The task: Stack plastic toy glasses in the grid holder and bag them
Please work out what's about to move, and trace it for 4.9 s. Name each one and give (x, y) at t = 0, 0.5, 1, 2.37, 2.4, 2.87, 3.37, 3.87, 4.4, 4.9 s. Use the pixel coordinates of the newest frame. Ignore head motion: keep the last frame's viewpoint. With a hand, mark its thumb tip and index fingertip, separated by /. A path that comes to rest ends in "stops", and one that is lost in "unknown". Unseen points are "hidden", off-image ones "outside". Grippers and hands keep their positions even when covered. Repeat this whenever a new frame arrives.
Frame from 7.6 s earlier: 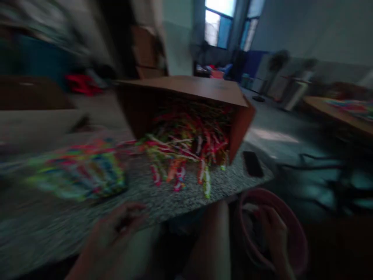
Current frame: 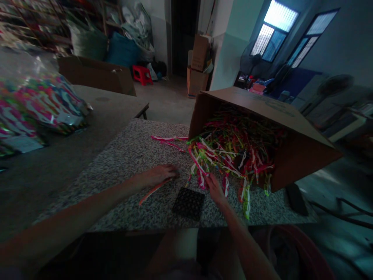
orange toy glasses: (153, 191) (172, 159) (193, 163) (193, 176) (194, 176) (201, 176) stops
pink toy glasses: (281, 181) outside hidden (206, 176) stops
green toy glasses: (192, 173) (192, 173) (192, 173) (192, 173) (192, 173) (192, 173) (179, 172) (166, 170) (156, 171) (154, 177)
pink toy glasses: (202, 179) (202, 179) (202, 179) hidden hidden hidden hidden hidden (219, 188) (142, 225)
left hand: (172, 177)/(179, 177) (167, 185)/(164, 182) (192, 187)/(189, 184) (194, 193)/(193, 193) (195, 193)/(193, 193) (193, 196)/(195, 194) (179, 165)/(184, 165) (141, 187)/(147, 180) (159, 190)/(153, 184) (167, 226)/(167, 222)

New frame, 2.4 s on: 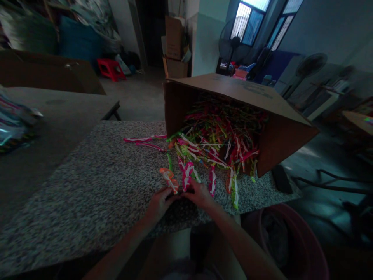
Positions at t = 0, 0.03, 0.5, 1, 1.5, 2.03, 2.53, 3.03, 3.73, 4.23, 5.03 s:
orange toy glasses: (169, 179) (169, 179) (177, 178) (174, 181) stops
green toy glasses: (170, 162) (170, 162) (170, 162) (153, 177) (139, 177) (122, 182) (117, 191) (94, 198) (198, 182) (188, 178) (175, 166)
pink toy glasses: hidden hidden hidden hidden hidden (204, 185) (106, 250) (143, 219) (173, 193) (178, 186) (167, 171)
green toy glasses: (196, 175) (196, 175) (196, 175) (196, 175) (196, 175) (196, 175) (196, 175) (196, 175) (196, 175) (196, 175) (205, 183)
left hand: (177, 195)/(177, 195) (178, 195)/(177, 195) (175, 199)/(178, 196) (158, 168)/(164, 166) (112, 200)/(121, 190) (133, 201)/(127, 194) (142, 242)/(145, 235) unknown
right hand: (182, 195)/(185, 187) (182, 195)/(185, 187) (184, 197)/(185, 186) (181, 165)/(176, 167) (173, 156)/(172, 155) (213, 192)/(214, 189) (151, 244)/(152, 226) (124, 213)/(127, 209) (186, 200)/(191, 198) (185, 200)/(188, 195) (218, 189)/(212, 187)

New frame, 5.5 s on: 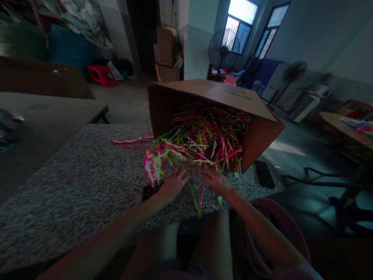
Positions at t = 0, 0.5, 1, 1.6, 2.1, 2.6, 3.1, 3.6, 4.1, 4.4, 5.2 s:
green toy glasses: (196, 199) (189, 204) (142, 182) (145, 176) (143, 179) (150, 181) (147, 171) (147, 171) (147, 171) hidden hidden
pink toy glasses: (202, 191) (224, 186) (172, 176) (158, 173) (162, 176) (161, 178) (156, 171) (156, 171) (156, 171) hidden hidden
yellow toy glasses: hidden hidden hidden hidden hidden hidden hidden (198, 174) (160, 208) (121, 199) (120, 190)
pink toy glasses: hidden hidden hidden hidden hidden hidden hidden (204, 158) (188, 163) (178, 184) (157, 177)
left hand: (183, 181)/(191, 177) (158, 218)/(167, 209) (149, 197)/(151, 199) (152, 196)/(154, 193) (150, 197)/(153, 195) (152, 196)/(154, 194) (177, 191)/(176, 185) (190, 175)/(181, 170) (159, 231)/(158, 219) (139, 216)/(135, 212) (142, 203)/(138, 203)
right hand: (207, 179)/(202, 178) (204, 186)/(207, 180) (164, 192)/(169, 180) (160, 191)/(163, 180) (160, 193)/(163, 185) (159, 192)/(163, 184) (201, 165)/(196, 160) (211, 171)/(204, 162) (192, 169)/(187, 164) (189, 205)/(179, 197) (153, 197)/(159, 197)

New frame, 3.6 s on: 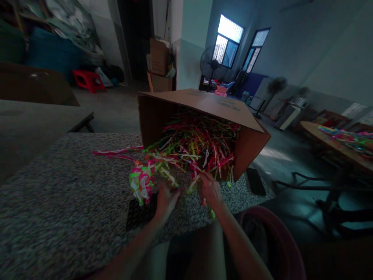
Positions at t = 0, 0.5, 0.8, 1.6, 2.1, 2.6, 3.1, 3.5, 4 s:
yellow toy glasses: (191, 185) (149, 227) (103, 221) (103, 210) (130, 218) (155, 191) (145, 192) stops
pink toy glasses: (197, 168) (180, 174) (169, 198) (146, 192) (131, 196) (131, 196) hidden hidden hidden
yellow toy glasses: hidden hidden (195, 184) (195, 184) (195, 184) (195, 184) (195, 184) (192, 190) (130, 205)
yellow toy glasses: (213, 200) (213, 200) (213, 200) (213, 200) (213, 200) (213, 200) (213, 198) (210, 200) (168, 193)
left hand: (182, 186)/(173, 182) (147, 255)/(147, 240) (124, 238)/(120, 234) (128, 223)/(124, 223) (131, 243)/(134, 233) (140, 226)/(140, 216) (177, 214)/(175, 203) (179, 218)/(180, 218) (138, 226)/(138, 220)
right hand: (204, 181)/(197, 172) (184, 181)/(180, 175) (181, 220)/(170, 212) (142, 214)/(148, 213) (135, 240)/(145, 221) (150, 211)/(155, 205) (206, 190)/(207, 186) (217, 183)/(208, 182) (148, 216)/(155, 215)

